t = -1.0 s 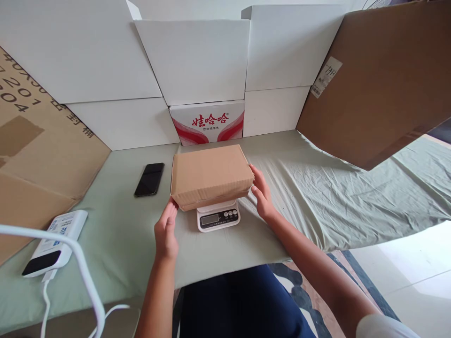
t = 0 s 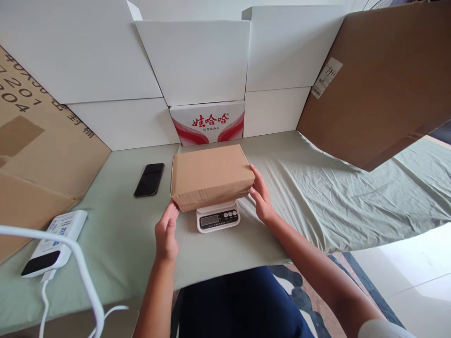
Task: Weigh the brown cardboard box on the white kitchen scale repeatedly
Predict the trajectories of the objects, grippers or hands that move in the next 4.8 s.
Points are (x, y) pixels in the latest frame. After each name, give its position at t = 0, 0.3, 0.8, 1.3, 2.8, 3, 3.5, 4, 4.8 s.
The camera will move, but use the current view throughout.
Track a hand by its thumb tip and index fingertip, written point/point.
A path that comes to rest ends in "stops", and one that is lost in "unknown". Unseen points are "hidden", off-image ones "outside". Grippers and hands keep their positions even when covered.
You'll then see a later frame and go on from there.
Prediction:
small brown cardboard box: (212, 177) (212, 168) (208, 153) (209, 155) (209, 155) (209, 155) (206, 152) (210, 177) (211, 177)
left hand: (170, 217)/(175, 198) (168, 206)/(174, 188) (180, 169)/(184, 165) (164, 169)/(171, 163) (173, 168)/(180, 164) (176, 168)/(183, 165) (171, 179)/(175, 170) (169, 215)/(173, 196) (168, 216)/(172, 198)
right hand: (250, 188)/(249, 166) (251, 180)/(252, 157) (233, 157)/(235, 143) (243, 155)/(249, 143) (234, 160)/(236, 146) (231, 162)/(236, 145) (231, 168)/(240, 146) (240, 191)/(249, 166) (243, 191)/(250, 167)

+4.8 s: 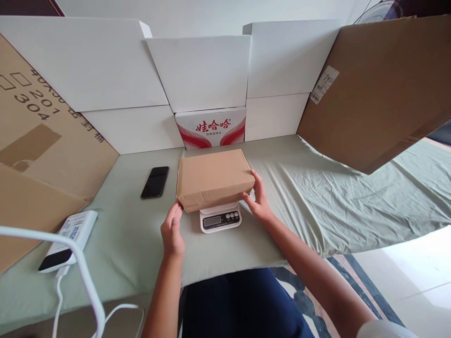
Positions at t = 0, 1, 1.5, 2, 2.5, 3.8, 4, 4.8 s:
small brown cardboard box: (214, 179) (215, 179) (215, 179) (215, 179) (215, 179) (215, 177) (214, 163) (211, 158)
left hand: (174, 216)/(178, 200) (166, 215)/(171, 196) (170, 214)/(175, 196) (172, 213)/(177, 197) (174, 212)/(178, 197) (177, 208)/(182, 195) (173, 189)/(179, 179) (185, 172)/(190, 171)
right hand: (244, 192)/(251, 170) (247, 190)/(252, 168) (246, 191)/(251, 168) (245, 192)/(251, 169) (245, 191)/(251, 168) (246, 190)/(252, 166) (244, 178)/(252, 154) (231, 166)/(236, 150)

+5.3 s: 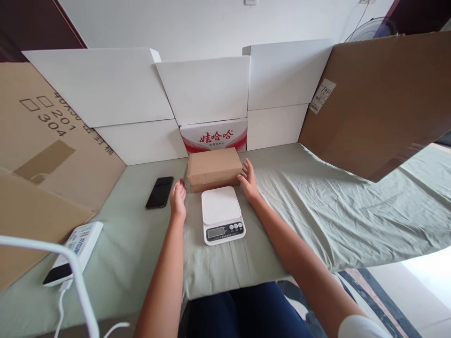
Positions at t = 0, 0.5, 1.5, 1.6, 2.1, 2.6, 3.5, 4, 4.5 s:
small brown cardboard box: (214, 169) (214, 169) (219, 188) (217, 189) (216, 191) (217, 191) (217, 191) (216, 191) (216, 182)
left hand: (178, 183)/(182, 178) (170, 183)/(187, 176) (181, 222)/(182, 210) (179, 223)/(180, 211) (179, 224)/(180, 212) (176, 224)/(175, 210) (179, 224)/(179, 210) (179, 224)/(178, 210) (178, 212)/(179, 199)
right hand: (237, 175)/(246, 160) (234, 177)/(239, 160) (248, 206)/(255, 180) (246, 207)/(252, 181) (246, 206)/(251, 181) (254, 202)/(260, 178) (250, 202)/(253, 179) (249, 202)/(252, 179) (249, 195)/(253, 171)

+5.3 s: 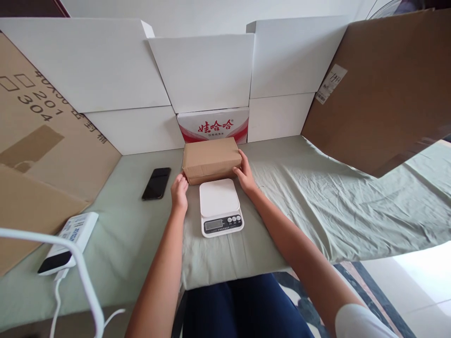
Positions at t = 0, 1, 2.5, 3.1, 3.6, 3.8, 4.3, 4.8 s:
small brown cardboard box: (211, 161) (211, 160) (216, 183) (216, 183) (216, 183) (216, 183) (216, 183) (218, 159)
left hand: (185, 177)/(186, 172) (185, 177)/(187, 172) (174, 219)/(173, 204) (164, 219)/(165, 203) (169, 218)/(171, 203) (169, 218)/(172, 203) (178, 218)/(179, 204) (184, 188)/(185, 177)
right hand: (233, 166)/(237, 150) (232, 169)/(238, 151) (263, 192)/(271, 169) (267, 188)/(272, 168) (262, 190)/(265, 170) (261, 191)/(262, 170) (256, 194)/(256, 172) (251, 171)/(254, 151)

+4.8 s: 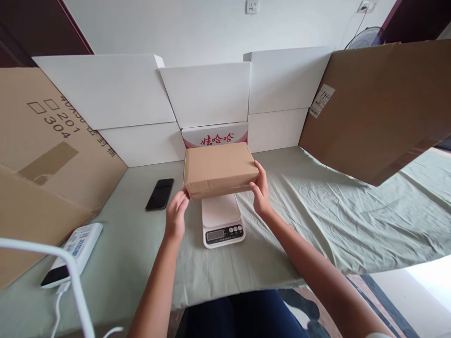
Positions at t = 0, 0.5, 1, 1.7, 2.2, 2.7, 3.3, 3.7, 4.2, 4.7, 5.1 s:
small brown cardboard box: (220, 170) (216, 172) (216, 172) (213, 164) (219, 188) (219, 193) (220, 193) (220, 193) (219, 192) (215, 166) (214, 171)
left hand: (187, 198)/(188, 188) (192, 189)/(193, 183) (183, 189)/(182, 181) (190, 192)/(183, 178) (188, 228)/(181, 209) (186, 227)/(181, 212) (176, 227)/(164, 209) (181, 225)/(175, 208) (185, 225)/(181, 210) (182, 191)/(181, 179) (187, 187)/(187, 180)
right hand: (250, 182)/(253, 163) (237, 178)/(241, 164) (242, 176)/(246, 163) (239, 179)/(244, 159) (253, 209)/(259, 184) (253, 207)/(255, 185) (263, 203)/(268, 181) (258, 205)/(257, 184) (255, 206)/(254, 185) (247, 178)/(248, 161) (238, 177)/(239, 164)

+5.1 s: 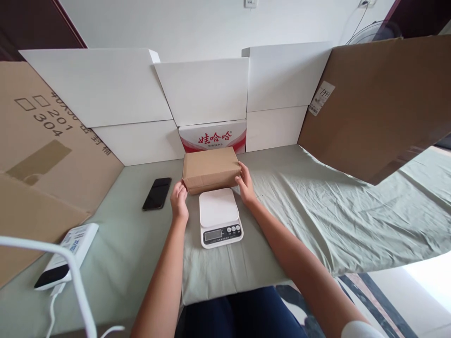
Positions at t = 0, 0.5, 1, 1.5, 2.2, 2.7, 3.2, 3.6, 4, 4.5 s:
small brown cardboard box: (211, 170) (212, 172) (212, 172) (212, 172) (210, 167) (214, 187) (213, 193) stops
left hand: (184, 187)/(184, 179) (182, 186)/(177, 177) (178, 186)/(175, 177) (182, 186)/(180, 178) (183, 189)/(181, 178) (178, 228)/(176, 211) (178, 231)/(175, 214) (179, 228)/(175, 212) (164, 229)/(156, 209) (171, 227)/(167, 209)
right hand: (236, 176)/(237, 163) (237, 176)/(240, 163) (237, 176)/(239, 164) (236, 177)/(237, 164) (234, 180)/(240, 161) (246, 209)/(252, 183) (248, 212)/(252, 187) (247, 213)/(251, 188) (258, 205)/(265, 182) (254, 205)/(257, 183)

